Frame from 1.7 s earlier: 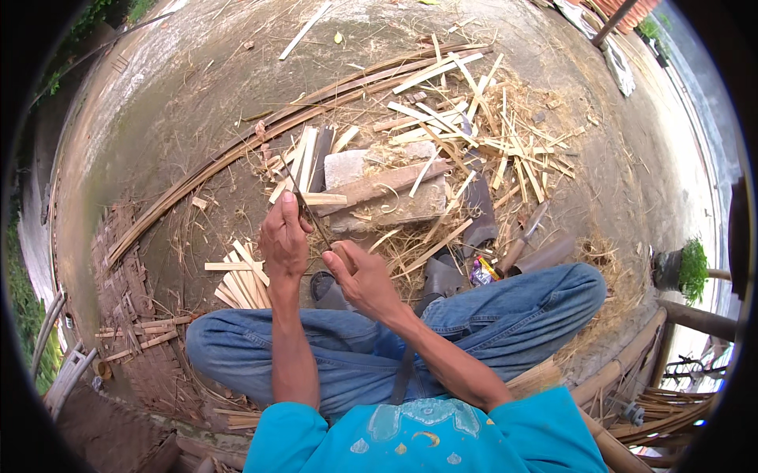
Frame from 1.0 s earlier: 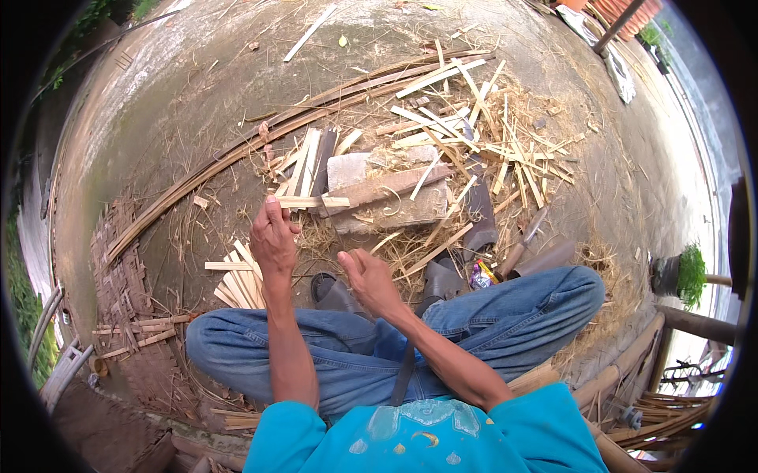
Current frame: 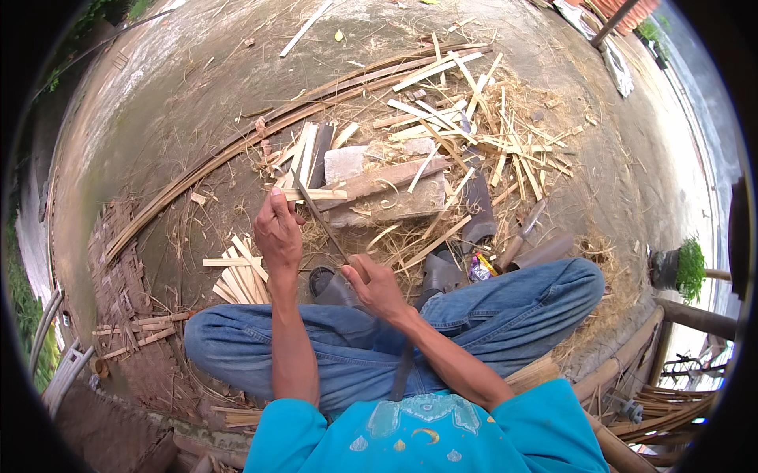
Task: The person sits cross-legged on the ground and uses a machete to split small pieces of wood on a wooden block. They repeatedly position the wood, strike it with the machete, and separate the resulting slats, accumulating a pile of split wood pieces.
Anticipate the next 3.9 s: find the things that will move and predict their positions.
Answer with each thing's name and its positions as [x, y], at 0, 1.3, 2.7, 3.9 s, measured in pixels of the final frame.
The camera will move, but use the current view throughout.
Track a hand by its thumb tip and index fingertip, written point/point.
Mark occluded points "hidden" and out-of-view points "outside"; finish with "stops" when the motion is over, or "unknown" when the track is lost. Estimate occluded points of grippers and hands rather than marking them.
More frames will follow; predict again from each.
machete: [322, 222] [341, 227] [358, 219] [359, 216]
left hand: [271, 190]/[290, 211] [272, 190]/[294, 212] [301, 186]/[307, 180] [239, 232]/[201, 236]
right hand: [347, 261]/[360, 272] [355, 263]/[367, 272] [372, 250]/[362, 268] [372, 251]/[373, 270]

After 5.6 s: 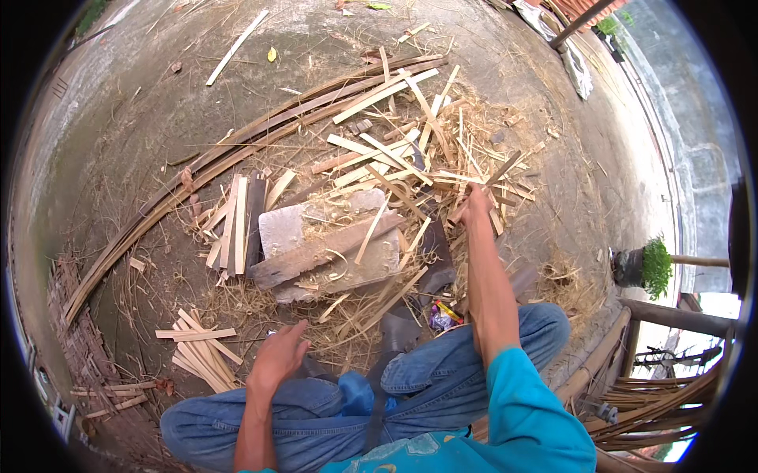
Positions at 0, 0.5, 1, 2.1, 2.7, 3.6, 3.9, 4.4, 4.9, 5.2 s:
machete: [493, 179] [423, 230] [325, 290] [345, 292] [279, 306] [293, 301] [314, 283] [276, 310] [293, 296] [313, 288]
tan wooden slat: [459, 179] [386, 242] [247, 288] [242, 286] [253, 279] [256, 277] [255, 274] [252, 282] stops
brown wooden slat: hidden hidden [290, 304] hidden hidden [295, 319] stops
left hand: [308, 343]/[303, 321] [314, 323]/[307, 299] [269, 293]/[263, 274] [219, 292]/[221, 272] [233, 286]/[249, 296] [237, 284]/[253, 294] [235, 283]/[254, 297] [231, 287]/[256, 302] stops
right hand: [470, 182]/[472, 187] [384, 286]/[384, 287] [335, 350]/[341, 346] [345, 337]/[357, 342] [311, 346]/[323, 346] [319, 333]/[336, 337] [327, 325]/[344, 333] [312, 351]/[325, 352] [319, 340]/[333, 343] [330, 331]/[344, 334]

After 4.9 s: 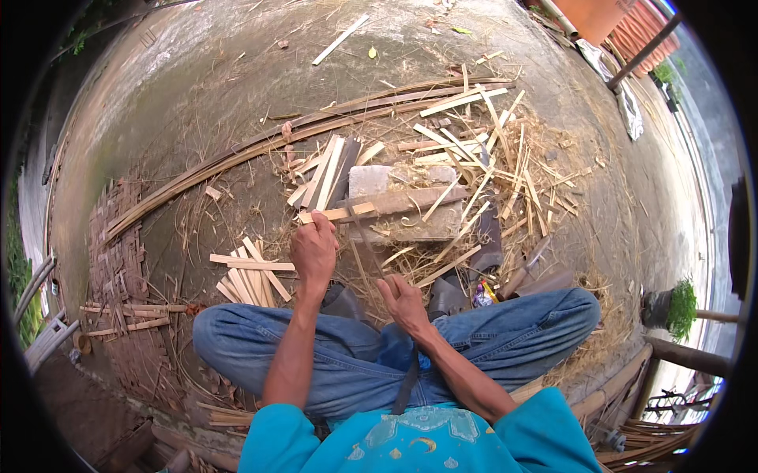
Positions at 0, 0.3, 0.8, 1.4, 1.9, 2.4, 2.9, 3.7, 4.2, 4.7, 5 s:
machete: [364, 240] [382, 238] [367, 241] [375, 244] [367, 243] [384, 227] [436, 218] [392, 168] [411, 223] [347, 243] [355, 245]
tan wooden slat: [336, 213] [335, 212] [338, 208] [338, 211] [335, 209] [344, 205] [370, 208] [375, 242] [331, 207] [340, 213] [340, 213]
left hand: [313, 210]/[330, 234] [319, 206]/[335, 233] [319, 204]/[329, 228] [322, 209]/[324, 197] [320, 203]/[328, 209] [330, 205]/[335, 203] [340, 207]/[357, 203] [372, 218]/[370, 206] [315, 205]/[310, 206] [308, 206]/[315, 222] [309, 203]/[320, 224]
right hand: [376, 283]/[386, 292] [387, 279]/[397, 288] [387, 276]/[396, 288] [384, 281]/[394, 292] [386, 280]/[395, 290] [390, 266]/[402, 283] [427, 241]/[417, 247] [387, 236]/[399, 230] [403, 261]/[404, 272] [362, 281]/[368, 279] [368, 282]/[376, 286]

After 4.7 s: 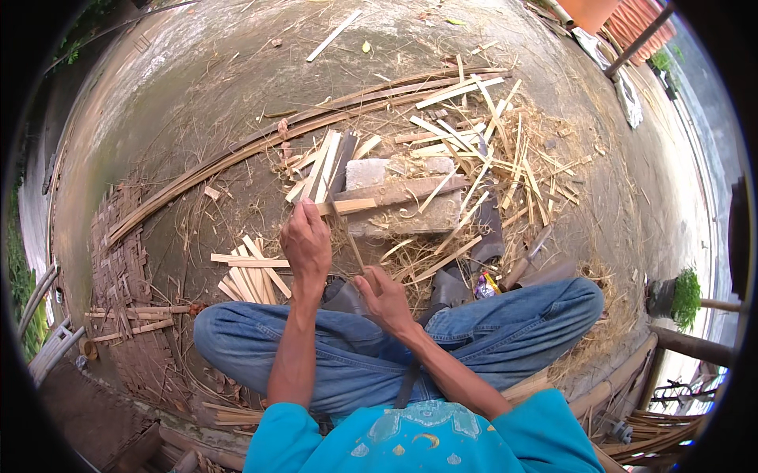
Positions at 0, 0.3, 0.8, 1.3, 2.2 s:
machete: [347, 236] [355, 239] [356, 235] [364, 236] [387, 229]
right hand: [363, 275]/[369, 273] [369, 275]/[377, 280] [381, 274]/[391, 280] [376, 271]/[386, 281] [398, 263]/[389, 274]

